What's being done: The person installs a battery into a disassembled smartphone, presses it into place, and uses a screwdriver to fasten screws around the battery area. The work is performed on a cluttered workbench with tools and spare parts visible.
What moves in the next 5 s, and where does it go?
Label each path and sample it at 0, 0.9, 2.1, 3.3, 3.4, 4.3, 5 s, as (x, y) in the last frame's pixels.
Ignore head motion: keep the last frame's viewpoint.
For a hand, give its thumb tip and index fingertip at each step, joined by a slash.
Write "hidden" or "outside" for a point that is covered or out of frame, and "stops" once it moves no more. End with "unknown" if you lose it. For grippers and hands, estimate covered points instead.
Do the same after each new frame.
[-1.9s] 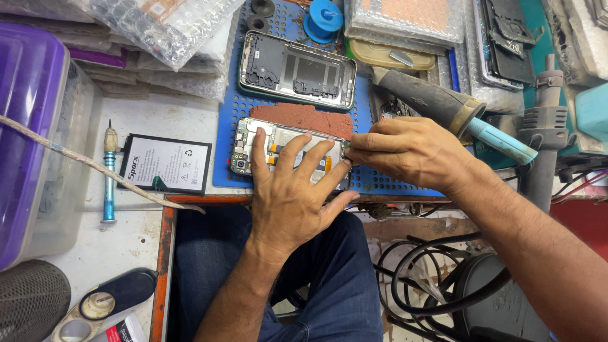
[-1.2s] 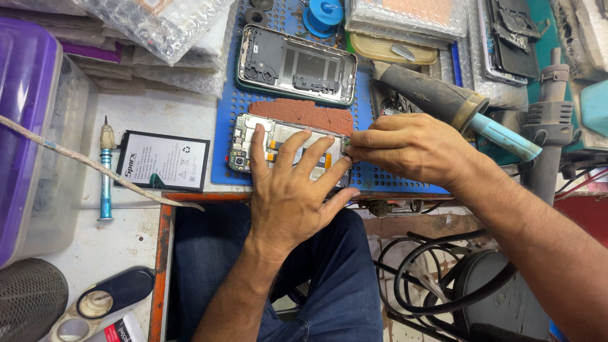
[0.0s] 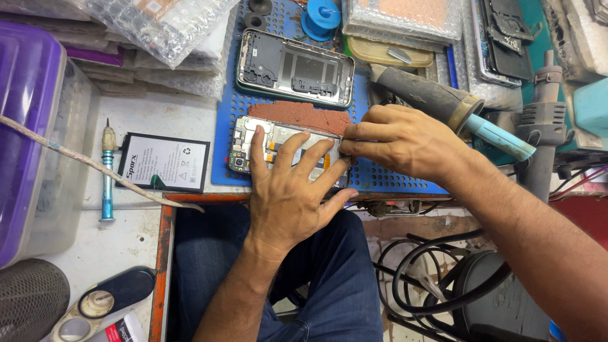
right hand: (369, 157)/(343, 146) (359, 153)/(341, 148) (370, 173)/(346, 148) (344, 141)/(341, 131) (340, 145)/(340, 130) (345, 132)/(342, 130) (343, 133)/(340, 129)

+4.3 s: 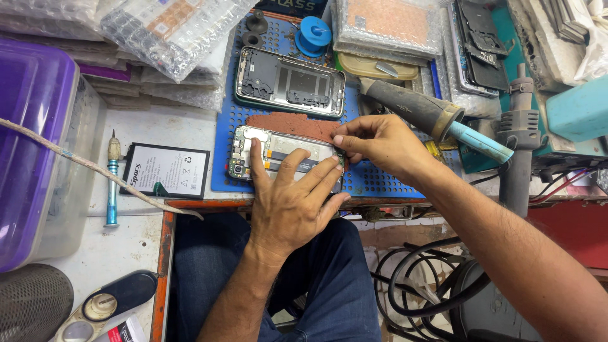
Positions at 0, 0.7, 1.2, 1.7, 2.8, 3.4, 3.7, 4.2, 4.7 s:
left hand: (346, 197)/(338, 170) (347, 196)/(338, 170) (347, 196)/(337, 169) (346, 196)/(338, 168) (346, 195)/(338, 168) (364, 290)/(350, 263) (276, 299)/(260, 298) (246, 167)/(238, 150) (264, 172)/(254, 151)
right hand: (338, 142)/(335, 140) (336, 143)/(333, 139) (338, 143)/(331, 135) (331, 140)/(324, 134) (274, 128)/(274, 120) (213, 167)/(203, 137) (185, 146)/(170, 128) (284, 165)/(264, 153) (305, 155)/(301, 141)

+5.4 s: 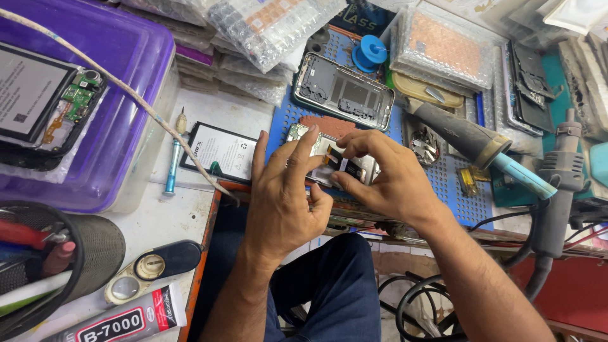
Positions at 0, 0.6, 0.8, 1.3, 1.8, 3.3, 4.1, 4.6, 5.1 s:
black flex cable with orange connector: (346, 163) (334, 155) (334, 155) (334, 155) (328, 154) (338, 166) (319, 163) stops
left hand: (315, 185)/(311, 125) (306, 185)/(313, 150) (311, 186)/(311, 159) (316, 185)/(313, 161) (315, 185)/(313, 163) (330, 190)/(303, 161) (334, 196)/(298, 145) stops
right hand: (338, 178)/(350, 152) (337, 178)/(331, 162) (338, 179)/(328, 162) (336, 178)/(331, 162) (336, 183)/(322, 162) (326, 177)/(323, 158) (320, 165)/(313, 150) stops

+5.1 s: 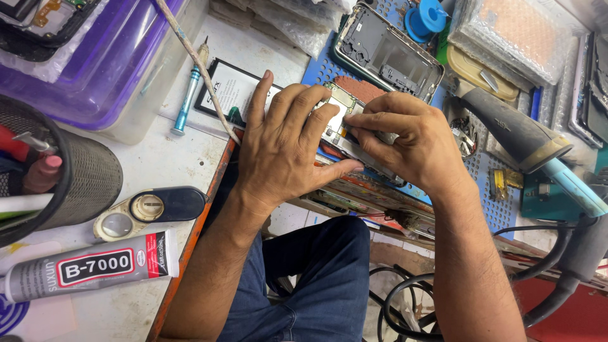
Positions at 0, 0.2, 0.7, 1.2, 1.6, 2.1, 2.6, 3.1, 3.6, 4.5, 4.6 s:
black flex cable with orange connector: (351, 136) (351, 135) (352, 135) (352, 135) (368, 138) (368, 138) (370, 139) (365, 137) (360, 137) stops
left hand: (361, 173)/(332, 109) (362, 173)/(330, 108) (361, 172)/(333, 110) (364, 169)/(333, 110) (362, 172)/(333, 112) (363, 174)/(336, 110) (363, 173)/(344, 109) (388, 199)/(375, 144) stops
right hand: (358, 137)/(352, 120) (357, 135)/(351, 119) (357, 136)/(352, 120) (363, 143)/(349, 124) (400, 130)/(377, 97) (397, 178)/(396, 145) (390, 184)/(386, 149) (405, 183)/(387, 149) (384, 171)/(368, 143) (377, 160)/(355, 133) (376, 161)/(355, 130)

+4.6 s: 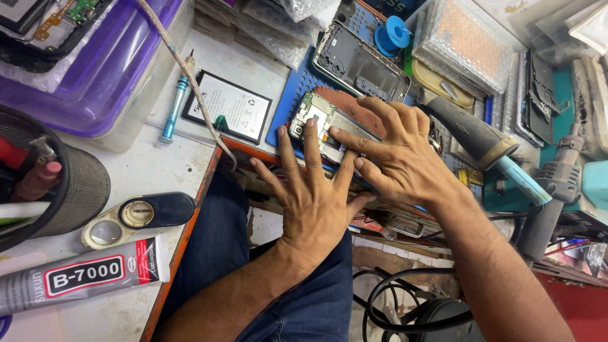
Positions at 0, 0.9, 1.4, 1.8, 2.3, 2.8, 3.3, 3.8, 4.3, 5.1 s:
black flex cable with orange connector: (341, 142) (343, 140) (340, 139) (341, 136) (339, 137) (340, 136) (342, 140) (343, 139) (348, 143) (356, 149)
left hand: (372, 198)/(353, 146) (368, 201)/(356, 151) (367, 201)/(352, 153) (364, 199)/(352, 153) (362, 199)/(351, 156) (361, 197)/(351, 155) (362, 199)/(355, 152) (361, 201)/(356, 145) (362, 200)/(351, 147) (361, 197)/(339, 138)
right hand: (357, 162)/(337, 134) (365, 158)/(340, 129) (378, 167)/(349, 145) (374, 171)/(343, 146) (368, 169)/(336, 145) (365, 173)/(331, 140) (360, 175)/(334, 139) (368, 174)/(352, 141) (360, 177)/(343, 139) (353, 176)/(340, 135)

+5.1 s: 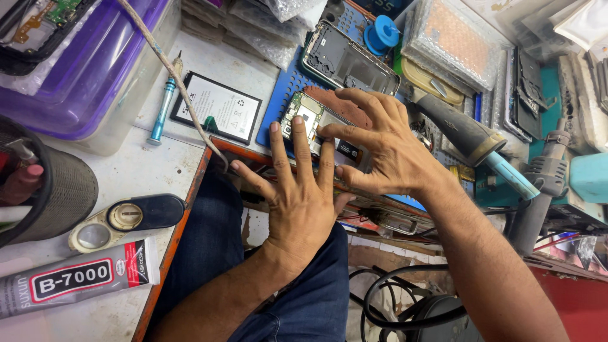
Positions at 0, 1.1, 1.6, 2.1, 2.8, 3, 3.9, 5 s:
white-labelled Sparx phone battery: (216, 107) (216, 107) (243, 97) (352, 145) (342, 143) stops
left hand: (350, 195)/(326, 136) (344, 197)/(308, 136) (347, 198)/(300, 134) (338, 179)/(304, 133) (336, 172)/(315, 132) (334, 173)/(318, 140) (333, 171)/(318, 142) (329, 177)/(306, 116)
right hand: (341, 174)/(327, 134) (256, 137)/(246, 95) (266, 132)/(257, 90) (362, 181)/(363, 147) (342, 176)/(335, 133) (341, 179)/(335, 136) (336, 143)/(319, 120) (340, 181)/(360, 104)

